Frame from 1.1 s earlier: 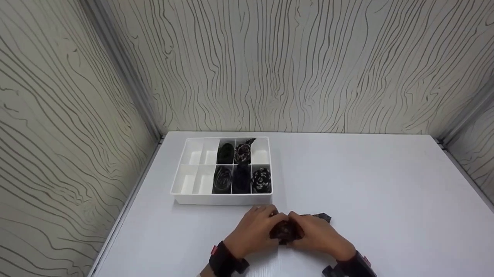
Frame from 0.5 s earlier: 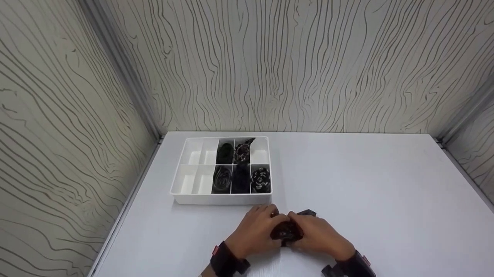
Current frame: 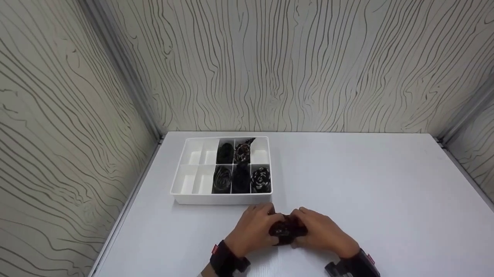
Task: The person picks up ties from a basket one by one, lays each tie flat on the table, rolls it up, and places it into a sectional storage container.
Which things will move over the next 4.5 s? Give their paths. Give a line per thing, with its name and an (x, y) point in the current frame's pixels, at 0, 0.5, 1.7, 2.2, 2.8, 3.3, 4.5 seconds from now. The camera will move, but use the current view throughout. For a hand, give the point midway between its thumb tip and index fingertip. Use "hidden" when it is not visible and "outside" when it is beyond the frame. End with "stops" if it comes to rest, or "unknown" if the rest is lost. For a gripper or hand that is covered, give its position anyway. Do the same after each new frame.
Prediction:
dark red-brown patterned tie: (286, 229) (287, 229) (286, 220) (280, 213) (281, 217) (269, 191) (262, 143)
left hand: (289, 237) (293, 238) (290, 212) (287, 214) (287, 224) (277, 197) (264, 147)
right hand: (295, 238) (293, 237) (296, 223) (292, 219) (289, 221) (290, 192) (274, 191)

